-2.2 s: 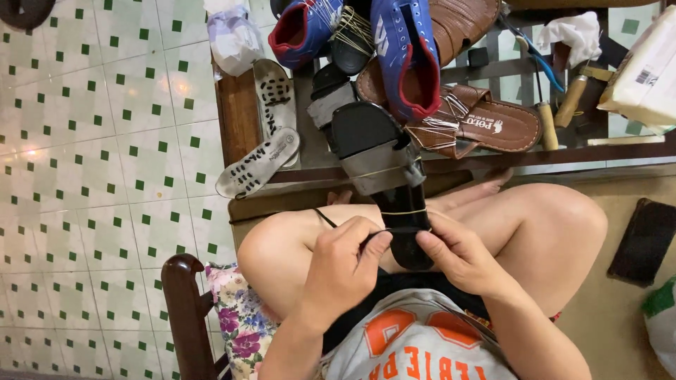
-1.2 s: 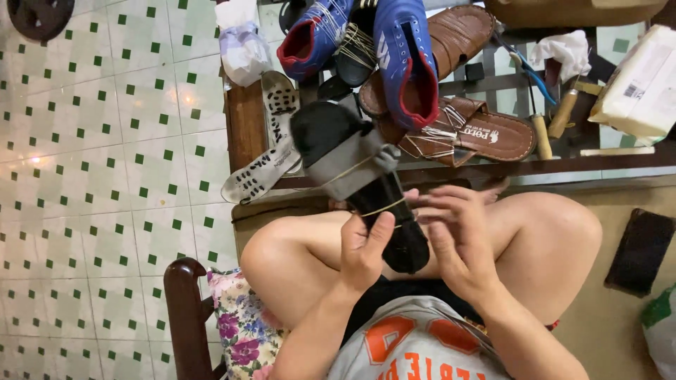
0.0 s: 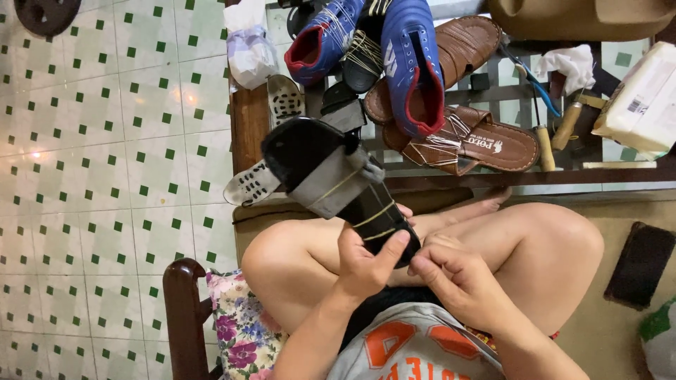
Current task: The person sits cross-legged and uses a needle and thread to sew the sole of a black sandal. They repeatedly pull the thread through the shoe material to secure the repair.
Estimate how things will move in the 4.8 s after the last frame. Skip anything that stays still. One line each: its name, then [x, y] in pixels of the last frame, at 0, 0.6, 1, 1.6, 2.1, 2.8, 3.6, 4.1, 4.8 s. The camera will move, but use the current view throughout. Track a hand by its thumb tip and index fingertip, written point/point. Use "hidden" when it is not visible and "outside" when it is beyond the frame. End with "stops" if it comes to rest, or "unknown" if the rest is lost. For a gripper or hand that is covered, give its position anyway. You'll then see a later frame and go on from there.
black sandal with grey strap: [346, 190] [186, 139] [370, 191] [388, 191] [406, 181] [408, 187] [408, 192] [409, 195] [411, 198]
black cord: [410, 248] [414, 251] [409, 257] [398, 270] [385, 285] [431, 245] [438, 243] [439, 239] [445, 242]
left hand: [404, 234]/[404, 215] [302, 187]/[304, 167] [418, 250]/[405, 211] [414, 255]/[410, 222] [403, 249]/[406, 239] [422, 248]/[415, 249] [423, 247]/[429, 246] [420, 237]/[429, 240] [418, 241]/[424, 250]
right hand: [416, 260]/[416, 278] [466, 276]/[456, 258] [416, 262]/[395, 239] [420, 255]/[396, 235] [434, 250]/[416, 229] [434, 244]/[429, 237] [443, 248]/[437, 243] [450, 246]/[433, 234] [451, 241]/[440, 243]

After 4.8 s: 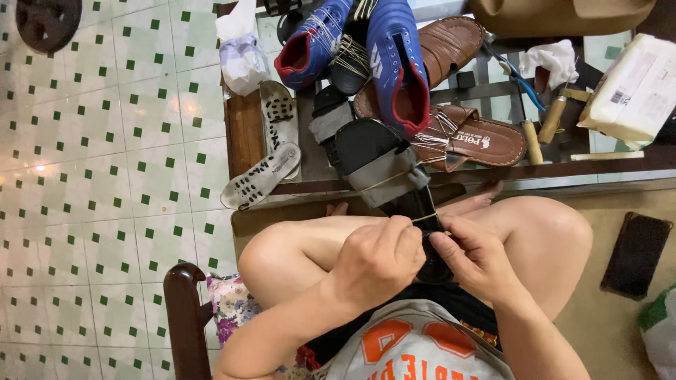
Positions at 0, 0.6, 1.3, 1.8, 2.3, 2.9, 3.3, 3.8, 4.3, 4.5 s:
black sandal with grey strap: [396, 194] [400, 198] [398, 199] [402, 199] [405, 202] [406, 196] [407, 200] [402, 199] [409, 202] [411, 204]
black cord: [426, 233] [408, 242] [423, 228] [417, 231] [405, 237] [414, 229] [394, 217] [382, 201] [366, 210] [359, 205]
left hand: [400, 233]/[406, 243] [411, 243]/[409, 233] [407, 229]/[408, 223] [411, 234]/[409, 236] [397, 222]/[397, 223] [408, 227]/[405, 231] [380, 201]/[376, 199] [401, 230]/[391, 240] [328, 204]/[333, 216] [307, 196]/[315, 200]
right hand: [435, 233]/[426, 237] [438, 233]/[433, 246] [439, 241]/[437, 248] [436, 241]/[426, 234] [441, 239]/[433, 245] [438, 241]/[430, 235] [436, 241]/[427, 239] [429, 243]/[425, 243] [436, 245]/[428, 240] [441, 246]/[437, 251]

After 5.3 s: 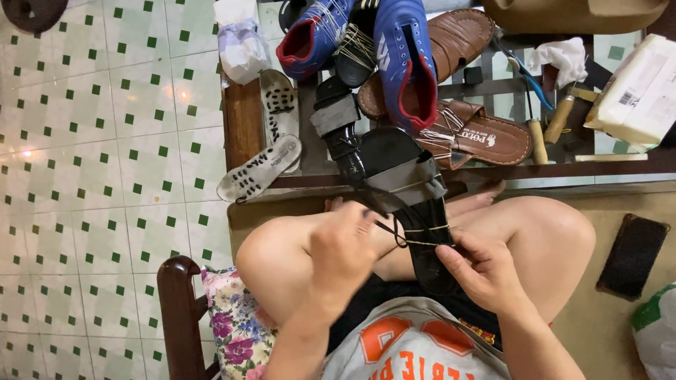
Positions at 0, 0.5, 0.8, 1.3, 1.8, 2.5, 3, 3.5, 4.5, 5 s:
black sandal with grey strap: [414, 205] [426, 208] [423, 205] [413, 212] [427, 202] [413, 204] [420, 166] [426, 172] [422, 187] [417, 194]
black cord: [383, 220] [286, 210] [384, 209] [412, 238] [245, 235] [381, 219] [379, 250] [394, 246] [356, 191] [357, 190]
left hand: [370, 214]/[361, 228] [152, 175]/[174, 180] [295, 188]/[288, 181] [397, 238]/[406, 238] [98, 229]/[82, 230] [366, 205]/[352, 226] [448, 298]/[427, 309] [452, 333]/[440, 304] [422, 241]/[420, 243] [430, 241]/[431, 239]
right hand: [441, 249]/[449, 262] [454, 245]/[446, 247] [454, 238]/[440, 237] [444, 246]/[434, 250] [461, 240]/[452, 245] [447, 245]/[435, 244] [447, 217]/[433, 203] [437, 239]/[429, 213] [436, 246]/[432, 228] [444, 242]/[438, 230]

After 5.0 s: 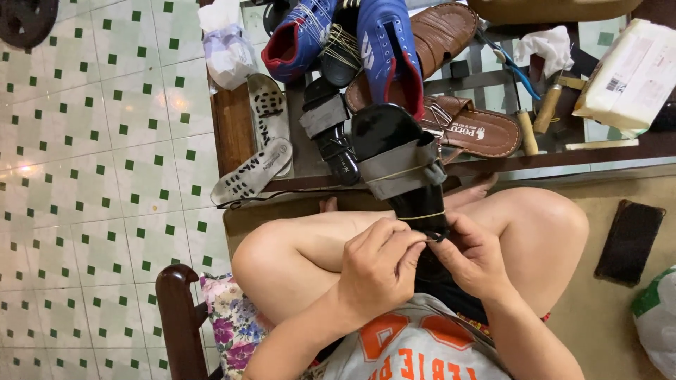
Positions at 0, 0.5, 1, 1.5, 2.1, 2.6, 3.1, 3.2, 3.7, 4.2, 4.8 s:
black sandal with grey strap: [407, 192] [406, 190] [396, 202] [401, 205] [412, 210] [443, 175] [485, 153] [477, 157] [414, 177] [419, 172] [415, 167]
black cord: [343, 192] [341, 194] [337, 192] [341, 197] [348, 233] [288, 257] [243, 275] [259, 263] [308, 237] [305, 232] [306, 230]
left hand: [418, 240]/[419, 237] [410, 232]/[430, 229] [417, 243]/[420, 245] [422, 245]/[428, 249] [285, 181]/[285, 194] unknown
right hand: [435, 239]/[429, 227] [435, 236]/[431, 228] [434, 245]/[423, 239] [438, 242]/[434, 245] [445, 239]/[436, 233] [470, 208]/[464, 193] [509, 194]/[501, 190] [500, 198]/[490, 189] [460, 214]/[443, 201] [463, 202]/[442, 200] [449, 211]/[436, 197]

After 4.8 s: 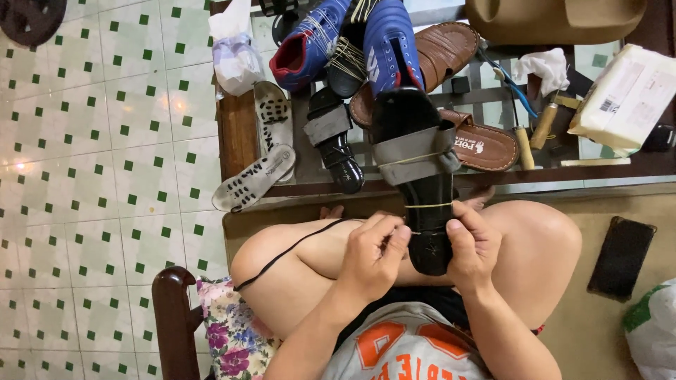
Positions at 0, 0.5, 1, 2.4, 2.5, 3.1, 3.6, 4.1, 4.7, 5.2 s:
black sandal with grey strap: [418, 176] [429, 171] [429, 171] [422, 182] [423, 182] [427, 186] [421, 194] [408, 204] [409, 207] [416, 206]
black cord: [312, 233] [332, 250] [337, 253] [333, 250] [334, 250] [325, 253] [330, 253] [330, 256] [326, 257] [326, 251]
left hand: [407, 224]/[405, 242] [442, 287]/[439, 303] [434, 281]/[426, 290] [419, 245]/[423, 253] [424, 248]/[427, 255] [408, 246]/[438, 239] [435, 253]/[431, 252] [426, 246]/[420, 264] [416, 263]/[428, 261] [413, 249]/[422, 244]
right hand: [450, 220]/[438, 206] [459, 219]/[446, 207] [456, 235]/[438, 213] [440, 245]/[438, 219] [441, 245]/[440, 220] [442, 246]/[443, 225] [452, 249]/[446, 222] [444, 254]/[437, 226] [446, 258]/[440, 233] [453, 255]/[448, 232]

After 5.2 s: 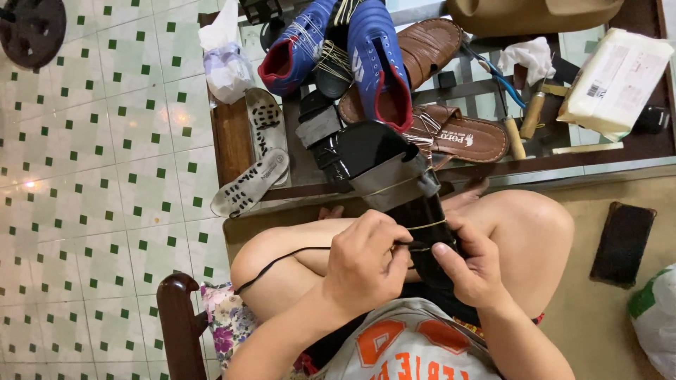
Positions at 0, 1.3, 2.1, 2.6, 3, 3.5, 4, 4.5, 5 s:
black sandal with grey strap: [402, 201] [403, 199] [470, 186] [478, 176] [536, 160] [453, 177] [451, 161] [436, 168] [425, 174]
black cord: [312, 248] [374, 215] [271, 203] [313, 210] [348, 216] [395, 223] [308, 245] [310, 237] [312, 225]
left hand: [397, 242]/[404, 237] [360, 203]/[359, 201] [82, 128]/[90, 148] unknown
right hand: [440, 247]/[434, 225] [440, 237]/[433, 223] [495, 233]/[486, 224] [493, 225]/[489, 208] [536, 217]/[539, 197] [477, 240]/[472, 217] [485, 237]/[460, 207] [435, 251]/[447, 214] [437, 252]/[444, 211]

